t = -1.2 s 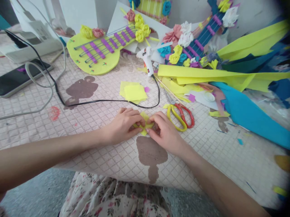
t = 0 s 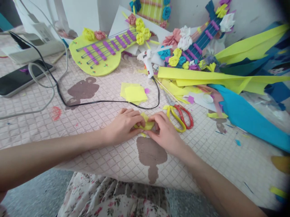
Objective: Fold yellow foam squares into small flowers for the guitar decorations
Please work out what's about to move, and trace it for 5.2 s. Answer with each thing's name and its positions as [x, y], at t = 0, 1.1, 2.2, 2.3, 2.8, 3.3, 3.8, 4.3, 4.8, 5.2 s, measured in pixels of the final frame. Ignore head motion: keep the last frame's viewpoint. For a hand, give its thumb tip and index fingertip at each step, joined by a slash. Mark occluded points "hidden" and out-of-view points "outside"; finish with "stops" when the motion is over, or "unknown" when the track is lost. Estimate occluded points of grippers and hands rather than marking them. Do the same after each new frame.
folded yellow foam square: [145, 124] [145, 126] [145, 128] [145, 129] [144, 132] [145, 132] [144, 132] [146, 120] [143, 124] [143, 117]
left hand: [142, 129]/[142, 128] [140, 125]/[141, 114] [141, 120]/[139, 120] [140, 120]/[141, 118] [141, 121]/[143, 119] [141, 122]/[142, 120] [142, 123]/[144, 118] [144, 123]/[142, 122] [143, 119]/[141, 117] [139, 121]/[139, 114]
right hand: [148, 129]/[149, 124] [153, 120]/[153, 120] [152, 123]/[151, 118] [152, 123]/[151, 119] [151, 124]/[150, 120] [151, 124]/[150, 117] [151, 125]/[151, 123] [154, 118]/[157, 117] [152, 120]/[154, 118] [156, 122]/[154, 115]

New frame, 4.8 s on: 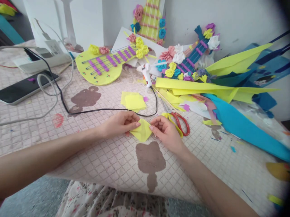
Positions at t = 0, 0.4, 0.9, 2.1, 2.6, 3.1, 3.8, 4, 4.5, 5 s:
folded yellow foam square: [142, 131] [142, 124] [141, 128] [142, 127] [142, 127] [142, 127] [142, 127] [142, 127] [141, 126] [142, 128]
left hand: [142, 126]/[140, 125] [139, 128]/[138, 121] [139, 138]/[138, 130] [136, 133]/[136, 135] [138, 131]/[136, 134] [137, 131]/[135, 133] [137, 131]/[134, 132] [136, 130]/[137, 130] [140, 131]/[139, 131] [138, 131]/[137, 129]
right hand: [150, 127]/[152, 125] [154, 129]/[153, 123] [148, 133]/[146, 134] [148, 135]/[148, 137] [149, 134]/[150, 136] [148, 133]/[149, 136] [148, 133]/[148, 135] [148, 133]/[148, 134] [146, 130]/[146, 132] [150, 134]/[148, 133]

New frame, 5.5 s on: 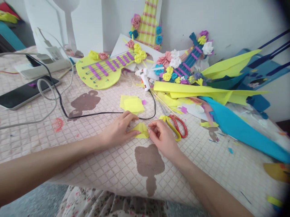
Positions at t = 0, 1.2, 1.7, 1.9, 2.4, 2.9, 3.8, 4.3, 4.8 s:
folded yellow foam square: [141, 130] [143, 122] [142, 133] stops
left hand: [138, 131]/[138, 122] [144, 129]/[144, 127] [142, 128]/[140, 125] [140, 128]/[139, 123] [139, 126]/[135, 121] [135, 137]/[135, 139] [136, 133]/[135, 136] stops
right hand: [151, 131]/[150, 128] [156, 123]/[149, 127] [147, 131]/[147, 133] [150, 129]/[151, 126] [146, 136]/[144, 137] [147, 137]/[146, 138] stops

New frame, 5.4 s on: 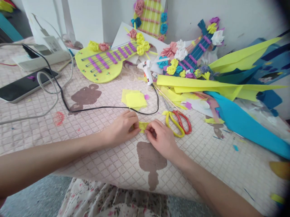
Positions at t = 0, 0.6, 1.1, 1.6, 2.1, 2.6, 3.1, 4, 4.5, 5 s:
left hand: [138, 127]/[136, 130] [138, 127]/[142, 130] [137, 129]/[141, 121] [138, 128]/[142, 126] [141, 133]/[141, 128] [139, 125]/[139, 127] [138, 122]/[137, 124] [135, 120]/[138, 120] [141, 122]/[140, 124] [142, 124]/[141, 125]
right hand: [148, 131]/[148, 132] [148, 131]/[146, 132] [149, 130]/[147, 121] [148, 131]/[145, 129] [149, 131]/[145, 133] [150, 127]/[148, 129] [149, 123]/[150, 126] [150, 122]/[150, 124] [150, 121]/[149, 123] [145, 125]/[145, 127]

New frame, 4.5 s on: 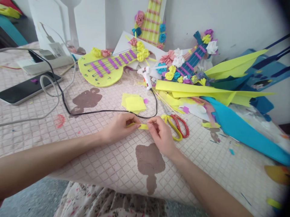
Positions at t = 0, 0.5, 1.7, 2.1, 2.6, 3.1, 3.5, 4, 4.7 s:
left hand: [140, 126]/[139, 127] [141, 127]/[140, 128] [139, 125]/[140, 122] [141, 121]/[139, 122] [142, 123]/[138, 126] [145, 128]/[139, 130] [141, 127]/[139, 128] stops
right hand: [149, 125]/[148, 126] [144, 128]/[144, 130] [146, 125]/[146, 129] [147, 125]/[148, 129] [149, 124]/[148, 129] [145, 127]/[147, 132] stops

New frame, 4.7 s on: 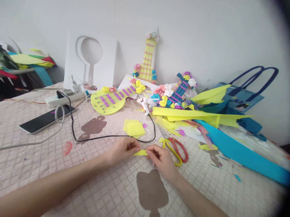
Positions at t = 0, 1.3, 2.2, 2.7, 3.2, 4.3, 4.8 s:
folded yellow foam square: [141, 153] [142, 154] [143, 156] [139, 154] [141, 154] [160, 135] [168, 137]
left hand: [140, 150]/[138, 153] [137, 152]/[136, 154] [137, 153]/[136, 155] [140, 155]/[138, 158] [137, 149]/[137, 152] [155, 134]/[152, 138] [162, 137]/[161, 138]
right hand: [147, 152]/[146, 155] [147, 151]/[147, 158] [145, 157]/[146, 159] [145, 155]/[146, 161] [148, 154]/[148, 160] [172, 150]/[175, 144] [179, 147]/[182, 143]

